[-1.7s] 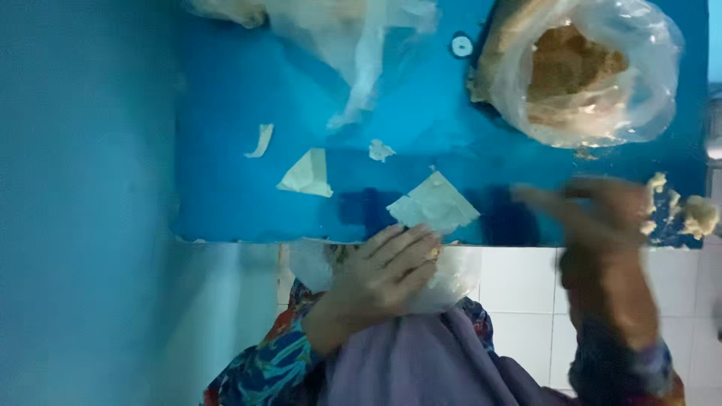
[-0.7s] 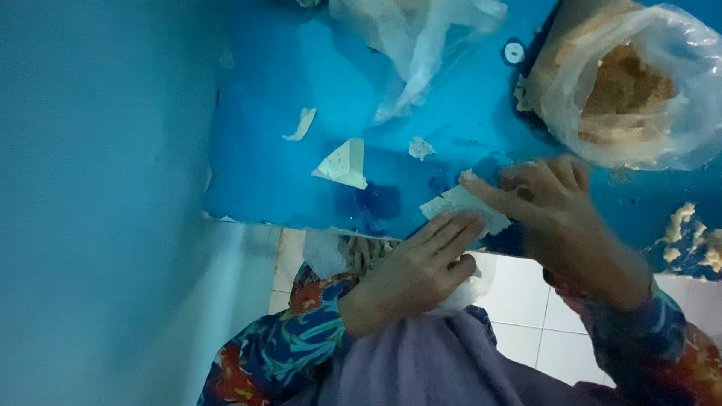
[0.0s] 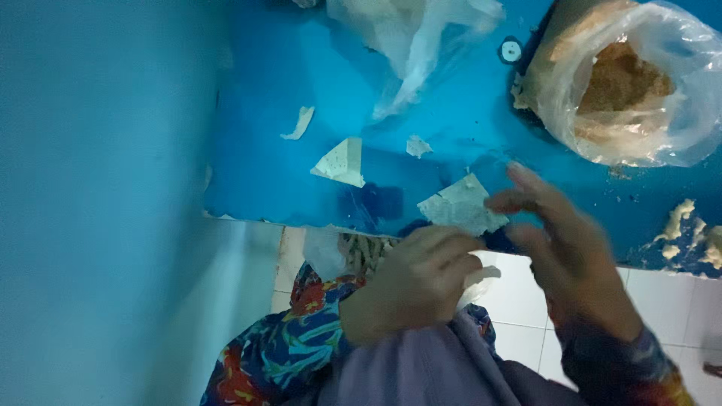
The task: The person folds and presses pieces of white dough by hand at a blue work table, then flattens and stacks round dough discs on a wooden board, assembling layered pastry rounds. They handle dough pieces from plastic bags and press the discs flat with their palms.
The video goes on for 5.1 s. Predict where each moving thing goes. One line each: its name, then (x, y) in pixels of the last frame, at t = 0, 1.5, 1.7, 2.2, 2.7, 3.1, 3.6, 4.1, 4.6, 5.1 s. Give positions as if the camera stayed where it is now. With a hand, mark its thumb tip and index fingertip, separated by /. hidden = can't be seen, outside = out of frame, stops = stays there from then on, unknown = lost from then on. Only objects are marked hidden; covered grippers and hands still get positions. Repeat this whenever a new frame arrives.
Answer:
left hand: (474, 275)/(472, 262) (446, 227)/(429, 226) (448, 220)/(425, 219) (444, 229)/(427, 223) (441, 227)/(427, 222) (444, 228)/(430, 223) (440, 230)/(430, 225) (432, 250)/(434, 228) (418, 257)/(434, 228) (410, 254)/(434, 229)
right hand: (507, 237)/(510, 169) (470, 230)/(506, 169) (467, 224)/(501, 165) (466, 234)/(493, 178) (464, 229)/(487, 179) (472, 230)/(494, 187) (468, 234)/(487, 195) (480, 238)/(486, 211) (466, 228)/(471, 189) (587, 99)/(633, 55)

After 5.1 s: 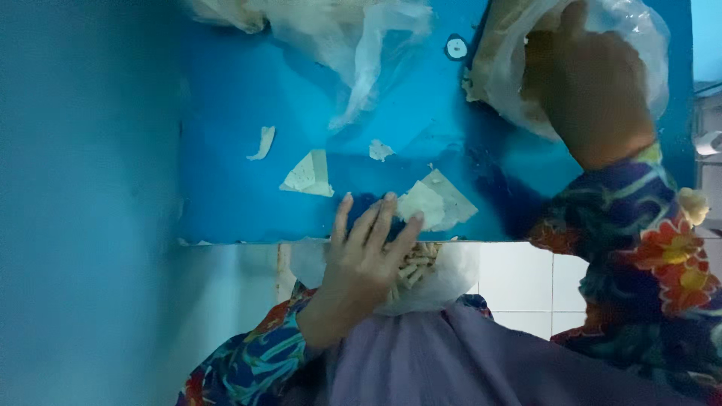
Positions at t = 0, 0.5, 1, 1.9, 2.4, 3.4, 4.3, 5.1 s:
triangular dough wrapper: (444, 201) (444, 201) (444, 201) (444, 201) (444, 201) (423, 193) (421, 181) (416, 194)
left hand: (394, 240)/(413, 212) (407, 211)/(402, 209) (402, 216)/(400, 204) (412, 216)/(396, 197) (404, 210)/(390, 194) (404, 215)/(400, 196) (407, 231)/(415, 196) (405, 222)/(411, 213)
right hand: (540, 69)/(573, 21) (529, 65)/(555, 12) (441, 200)/(452, 175) (574, 80)/(593, 53) (532, 71)/(550, 14) (465, 207)/(471, 185) (453, 206)/(452, 179) (436, 230)/(430, 188)

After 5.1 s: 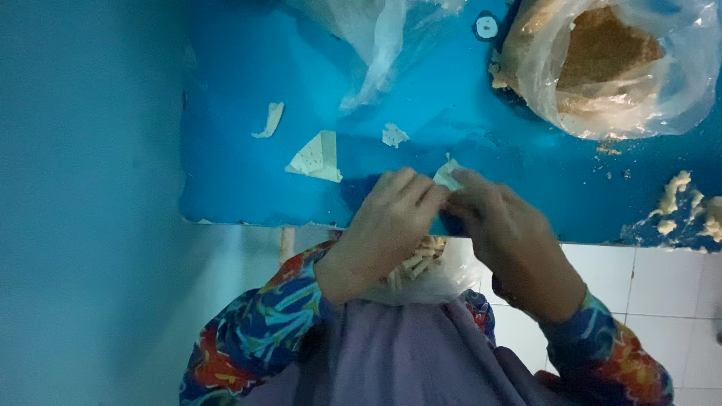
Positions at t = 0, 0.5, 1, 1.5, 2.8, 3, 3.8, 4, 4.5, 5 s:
triangular dough wrapper: (448, 177) (448, 179) (449, 189) (449, 183) (422, 268) hidden hidden hidden hidden hidden
speckled triangular dough wrapper: (317, 158) (317, 158) (317, 158) (317, 158) (348, 173) (418, 208) (460, 231) (459, 236) (457, 234) (459, 206)
left hand: (427, 208)/(435, 198) (432, 225)/(437, 197) (429, 199)/(426, 198) (427, 216)/(435, 191) (334, 176)/(333, 168) (397, 201)/(404, 190) (439, 217)/(451, 217) (438, 211)/(453, 214) (439, 211)/(450, 206) (432, 227)/(432, 197)
right hand: (461, 217)/(458, 173) (467, 214)/(464, 182) (457, 201)/(459, 151) (471, 212)/(464, 185) (451, 267)/(445, 218) (456, 248)/(481, 184) (482, 232)/(509, 169) (494, 225)/(506, 170) (487, 239)/(498, 183) (620, 237)/(622, 202)

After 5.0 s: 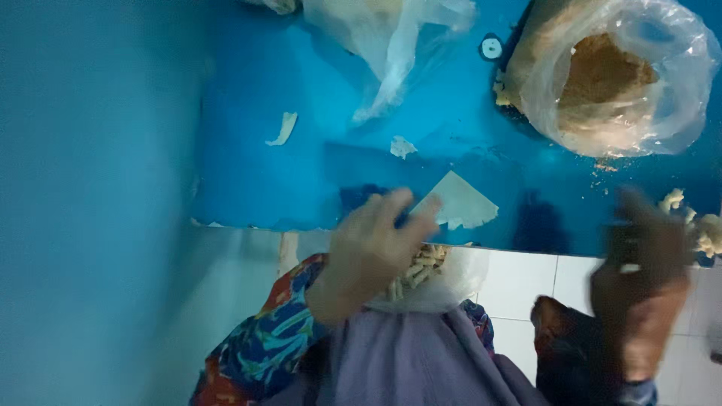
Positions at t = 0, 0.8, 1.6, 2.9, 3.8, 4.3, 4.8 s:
left hand: (432, 225)/(432, 196) (446, 249)/(455, 219) (447, 245)/(459, 217) (437, 250)/(454, 227) (428, 219)/(418, 214) (433, 216)/(424, 213) (431, 242)/(444, 212)
right hand: (616, 241)/(618, 206) (589, 260)/(563, 222) (487, 191)/(466, 162) (594, 114)/(596, 90) (474, 198)/(475, 186) (480, 218)/(464, 204) (497, 216)/(495, 195)

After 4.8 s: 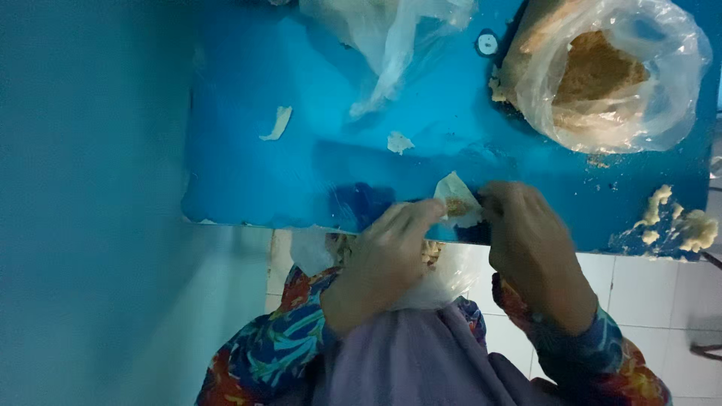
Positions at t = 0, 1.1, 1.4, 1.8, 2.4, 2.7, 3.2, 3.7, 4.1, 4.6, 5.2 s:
speckled triangular dough wrapper: (456, 202) (451, 184) (445, 184) (450, 179) (450, 177) (450, 183) (449, 180) (446, 179) (452, 170) (446, 209) hidden
left hand: (424, 240)/(437, 210) (436, 212)/(438, 203) (436, 213)/(441, 202) (438, 202)/(446, 194) (432, 202)/(439, 190) (435, 191)/(440, 183) (429, 205)/(441, 187) (437, 225)/(436, 191) (422, 185)/(401, 128) (442, 217)/(443, 177) (363, 184)/(366, 156)
right hand: (489, 214)/(487, 193) (465, 229)/(455, 198) (459, 196)/(456, 159) (463, 210)/(460, 185) (463, 205)/(460, 171) (465, 200)/(463, 140) (465, 205)/(459, 176) (473, 210)/(462, 178) (488, 198)/(490, 134) (463, 220)/(472, 164) (476, 253)/(473, 218)

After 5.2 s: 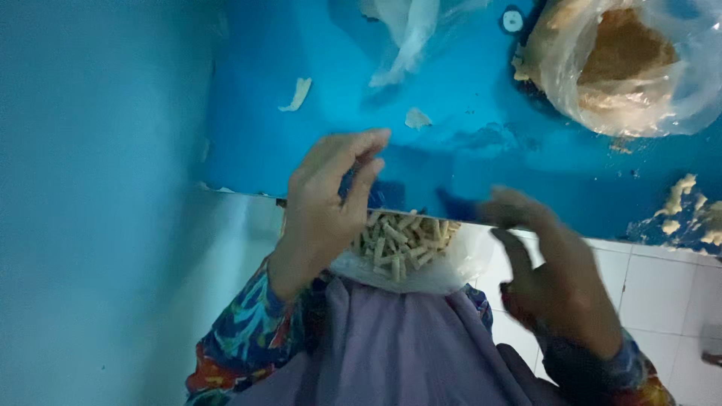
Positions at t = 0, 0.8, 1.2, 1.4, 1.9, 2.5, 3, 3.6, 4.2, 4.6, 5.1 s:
plastic bag of round dough sheets: (411, 16) outside outside outside (419, 27) (416, 38) (439, 132) (417, 119) (341, 90) (342, 85) (349, 68)
left hand: (379, 164)/(384, 135) outside outside (415, 8)/outside (396, 66)/(380, 19) (395, 9)/outside (365, 73)/(392, 35) (293, 115)/(355, 71) (268, 99)/(261, 33) (302, 92)/(282, 25) (342, 100)/(281, 24)
right hand: (491, 240)/(489, 204) outside outside (456, 25)/(443, 6) (480, 146)/(486, 108) (442, 128)/(443, 92) (455, 153)/(467, 107) (434, 150)/(457, 93) (396, 119)/(389, 43) (386, 129)/(378, 67) (405, 80)/(407, 42)

